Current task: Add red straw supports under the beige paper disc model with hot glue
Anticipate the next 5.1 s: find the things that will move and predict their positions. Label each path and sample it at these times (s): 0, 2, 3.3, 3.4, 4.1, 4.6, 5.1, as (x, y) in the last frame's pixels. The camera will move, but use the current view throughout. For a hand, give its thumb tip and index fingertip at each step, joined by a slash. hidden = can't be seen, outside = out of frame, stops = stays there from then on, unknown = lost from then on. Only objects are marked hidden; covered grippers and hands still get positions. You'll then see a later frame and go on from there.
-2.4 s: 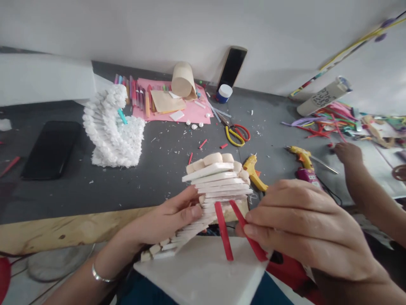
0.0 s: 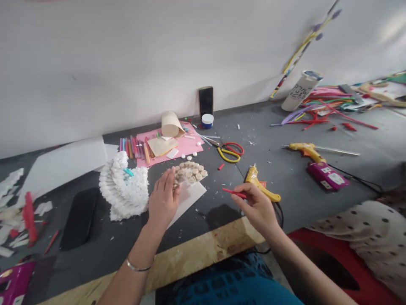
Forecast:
red straw piece: (235, 193) (207, 193) (228, 206) (230, 207) (233, 207) stops
scissors with red and yellow handles: (226, 149) (269, 176) (260, 219) (261, 220) (266, 220) stops
left hand: (178, 186)/(174, 169) (206, 189)/(206, 190) (230, 210)/(238, 210) (231, 210)/(239, 211) (232, 208)/(241, 212) stops
right hand: (233, 194)/(234, 193) (263, 187)/(248, 171) (259, 226)/(248, 211) (259, 226)/(249, 211) (259, 244)/(251, 212) stops

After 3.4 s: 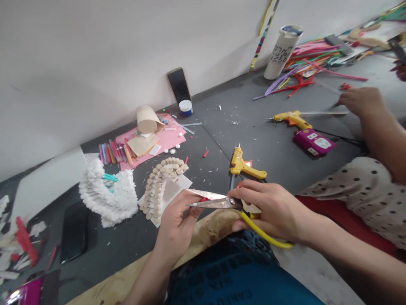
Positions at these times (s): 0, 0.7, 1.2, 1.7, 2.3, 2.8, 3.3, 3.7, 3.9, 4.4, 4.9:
beige paper disc model on white base: (163, 186) (163, 186) (163, 186) (163, 186) (163, 186) (163, 186) (163, 186) (163, 186) (163, 186) (169, 187) (168, 206)
red straw piece: (203, 200) (207, 200) (207, 199) (207, 197) (206, 196) (200, 193) (198, 199) (205, 194) (217, 174) (224, 172) (228, 175)
scissors with red and yellow handles: (238, 206) (241, 205) (241, 205) (241, 205) (240, 206) (237, 159) (214, 147) (220, 150) stops
left hand: (205, 203)/(213, 202) (206, 201)/(215, 203) (206, 200)/(215, 204) (207, 199)/(216, 204) (205, 199)/(215, 206) (202, 193)/(207, 191) (190, 197)/(193, 199) (196, 197)/(204, 201) (169, 198)/(157, 189) (167, 186)/(157, 166) (173, 201)/(176, 186)
right hand: (239, 211)/(228, 198) (235, 231)/(230, 199) (234, 229)/(231, 198) (235, 231)/(231, 199) (236, 233)/(231, 200) (231, 166)/(233, 150) (216, 157)/(207, 149) (205, 195)/(204, 193) (216, 174)/(214, 173) (223, 172)/(223, 160) (223, 179)/(218, 170)

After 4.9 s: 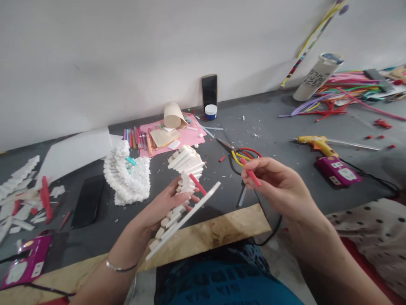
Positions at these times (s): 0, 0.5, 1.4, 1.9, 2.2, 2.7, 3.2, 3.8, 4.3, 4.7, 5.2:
beige paper disc model on white base: (184, 195) (205, 225) (210, 233) (210, 234) (211, 237) (214, 245) (214, 245) (215, 248) (205, 235) (200, 229) (201, 227)
red straw piece: (253, 177) (240, 218) (240, 226) (240, 233) (240, 239) (246, 247) (245, 248) (244, 249) (230, 224) (225, 212) (227, 211)
left hand: (191, 190)/(193, 179) (207, 230)/(217, 204) (212, 238)/(224, 210) (210, 240)/(221, 211) (213, 245)/(223, 211) (212, 252)/(224, 213) (212, 253)/(224, 215) (211, 256)/(223, 215) (206, 233)/(210, 202) (207, 224)/(207, 199) (208, 220)/(208, 197)
right hand: (248, 179)/(244, 171) (241, 214)/(234, 214) (244, 221)/(242, 226) (243, 227)/(246, 238) (242, 242)/(247, 244) (247, 244)/(255, 255) (248, 253)/(252, 256) (250, 245)/(249, 249) (237, 220)/(236, 221) (224, 214)/(230, 221) (224, 213)/(233, 217)

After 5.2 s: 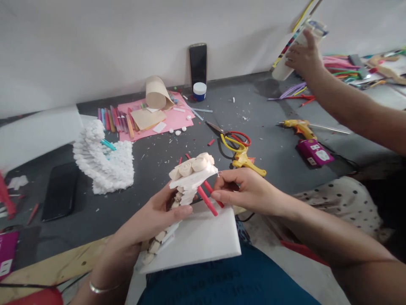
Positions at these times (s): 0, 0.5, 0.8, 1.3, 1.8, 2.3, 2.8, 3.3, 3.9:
beige paper disc model on white base: (187, 212) (192, 213) (191, 211) (184, 201) (182, 195) stops
red straw piece: (214, 194) (216, 199) (216, 199) (207, 184) (204, 180) stops
left hand: (195, 204)/(195, 182) (199, 210)/(196, 173) (197, 207)/(196, 172) (195, 194)/(190, 169) (192, 188)/(190, 170) stops
right hand: (211, 195)/(220, 200) (211, 196)/(218, 200) (212, 197)/(219, 200) (207, 185)/(210, 188) (202, 180)/(209, 185) stops

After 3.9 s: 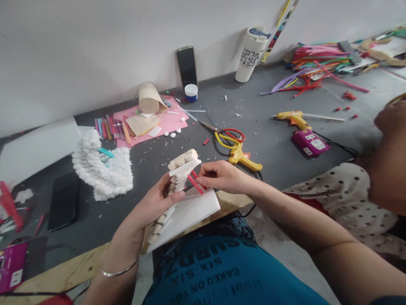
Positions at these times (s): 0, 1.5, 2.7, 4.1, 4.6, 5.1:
beige paper disc model on white base: (178, 197) (173, 174) (166, 176) (171, 175) (169, 175) (166, 174)
red straw piece: (199, 180) (203, 176) (183, 164) (184, 164) (185, 161) (181, 164)
left hand: (186, 190)/(184, 172) (170, 174)/(163, 155) (170, 169)/(161, 152) (174, 170)/(165, 153) (178, 165)/(171, 148) (176, 162)/(170, 152)
right hand: (197, 180)/(205, 186) (209, 178)/(201, 178) (185, 165)/(185, 164) (187, 165)/(184, 164) (187, 164)/(185, 162) (185, 162)/(182, 162)

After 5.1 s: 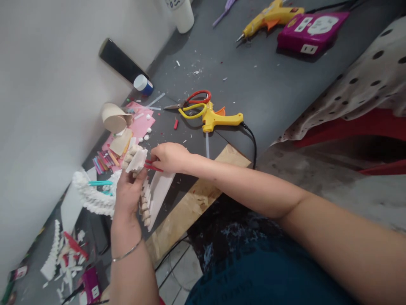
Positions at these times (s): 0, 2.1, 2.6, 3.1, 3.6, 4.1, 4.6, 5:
beige paper disc model on white base: (146, 182) hidden hidden (156, 182) stops
red straw piece: (154, 166) (166, 167) (165, 167) (165, 166) (167, 166) (164, 165) stops
right hand: (156, 163)/(156, 164) (168, 164)/(165, 162) (168, 164)/(166, 162) (170, 164)/(166, 163) (170, 165)/(167, 164) (168, 163)/(165, 162) (172, 161)/(165, 162) (171, 163)/(166, 164)

